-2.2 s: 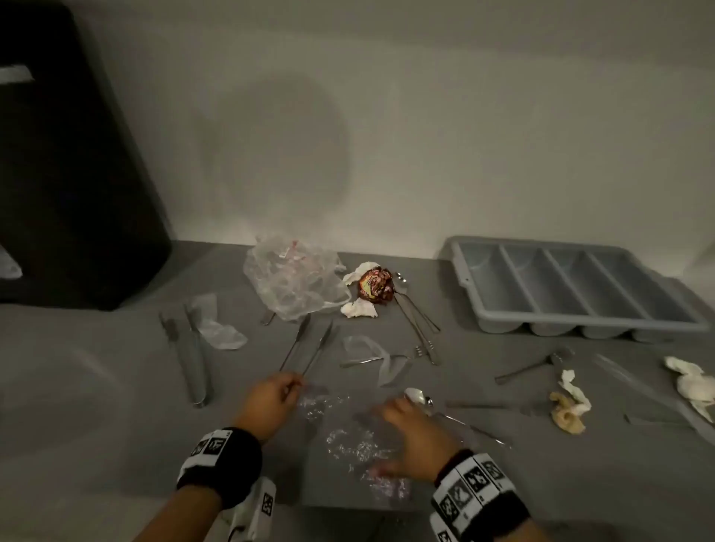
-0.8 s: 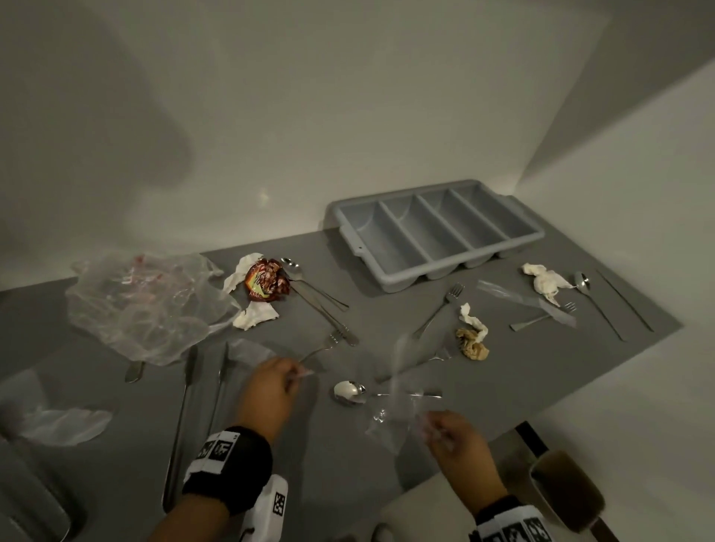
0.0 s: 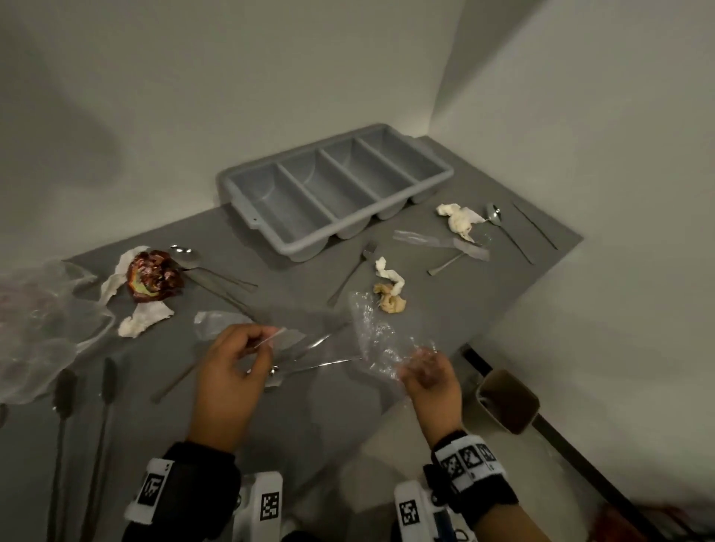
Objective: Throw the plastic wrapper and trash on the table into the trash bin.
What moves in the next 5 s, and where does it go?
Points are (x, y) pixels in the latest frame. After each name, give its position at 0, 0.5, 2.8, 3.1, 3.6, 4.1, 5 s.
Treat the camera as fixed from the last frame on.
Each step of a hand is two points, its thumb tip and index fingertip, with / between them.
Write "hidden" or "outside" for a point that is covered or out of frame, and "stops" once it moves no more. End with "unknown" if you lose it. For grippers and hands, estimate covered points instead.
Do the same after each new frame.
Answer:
crinkled clear plastic film: (382, 341) (600, 397) hidden hidden hidden hidden hidden
small clear plastic wrapper: (244, 329) (571, 344) hidden hidden hidden hidden hidden
small white napkin piece: (145, 320) (145, 320) (145, 320) (145, 320) (145, 320) (145, 320) (173, 327)
left hand: (274, 343)/(282, 336) (552, 350)/(554, 358) unknown
right hand: (401, 372)/(410, 356) (630, 432)/(633, 414) unknown

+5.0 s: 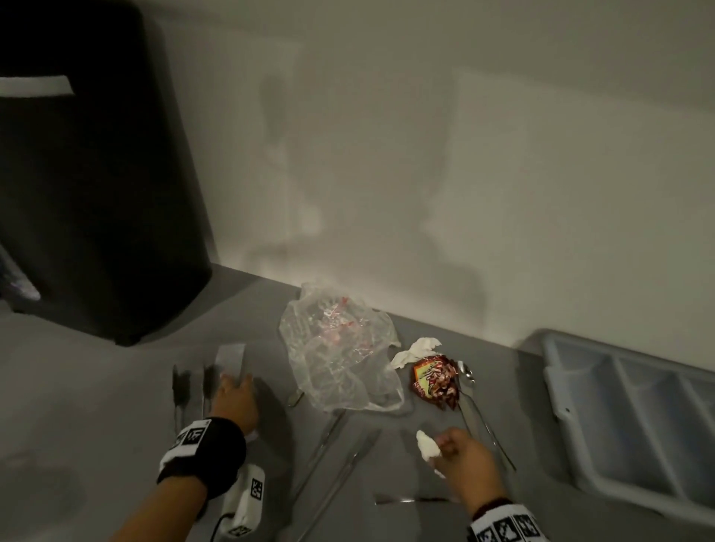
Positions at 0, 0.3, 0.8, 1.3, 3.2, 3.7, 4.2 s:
translucent plastic sleeve: (232, 371) (258, 380) (260, 404) (481, 435) hidden hidden hidden
small white napkin piece: (429, 449) (449, 389) (417, 400) outside hidden hidden hidden
red and yellow snack wrapper: (436, 380) (436, 380) (421, 394) outside hidden outside outside
left hand: (247, 407)/(240, 378) (259, 417)/(262, 404) (241, 454)/(240, 410) (448, 471)/(469, 459) unknown
right hand: (433, 461)/(434, 453) (443, 396)/(445, 388) (422, 393)/(432, 402) outside unknown

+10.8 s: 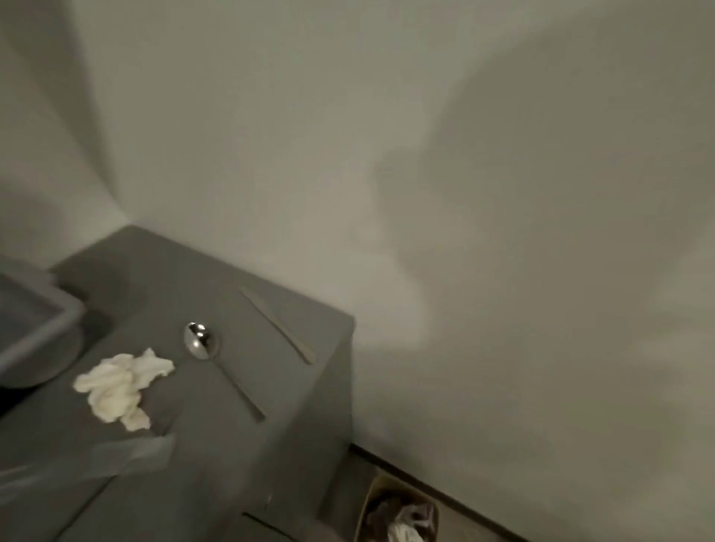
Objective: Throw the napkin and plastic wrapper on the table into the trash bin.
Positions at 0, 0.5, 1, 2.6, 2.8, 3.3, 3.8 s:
twisted white and brown napkin bunch: outside outside outside outside outside (364, 522) (431, 517)
large crumpled white napkin: (121, 387) (121, 387) (121, 387) (72, 373) (132, 344) (465, 427) (529, 530)
long clear plastic wrapper: (89, 464) (89, 464) (89, 464) (69, 397) (118, 365) (438, 431) (508, 521)

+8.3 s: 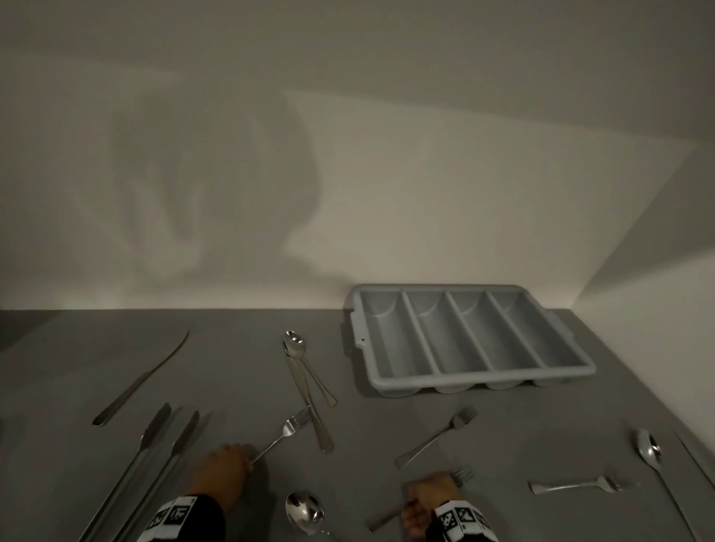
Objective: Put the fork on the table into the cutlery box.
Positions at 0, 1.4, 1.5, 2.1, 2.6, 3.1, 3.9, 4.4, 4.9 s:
metal fork: (277, 439) (382, 341) stops
metal fork: (419, 501) (474, 349) (442, 328) (382, 339) stops
metal fork: (436, 437) (436, 437) (436, 437) (436, 437) (436, 437) (444, 435) (538, 388) (562, 367) (523, 341)
large metal spoon: (318, 524) hidden hidden (347, 538) (329, 521) (324, 494) (427, 345) (429, 327) (445, 339)
left hand: (249, 458)/(250, 456) (423, 351)/(413, 355) (410, 366)/(408, 366) (331, 509)/outside (326, 501)/(316, 514) (317, 478)/(319, 495) (430, 328)/(437, 332) (442, 347)/(429, 336) (450, 341)/(447, 335)
right hand: (402, 502)/(406, 516) (492, 377)/(485, 359) (463, 359)/(452, 340) (391, 365)/(386, 359) (411, 405)/(408, 404) (444, 447)/(439, 450) (551, 413)/(541, 398) (575, 393)/(565, 373) (530, 363)/(523, 346)

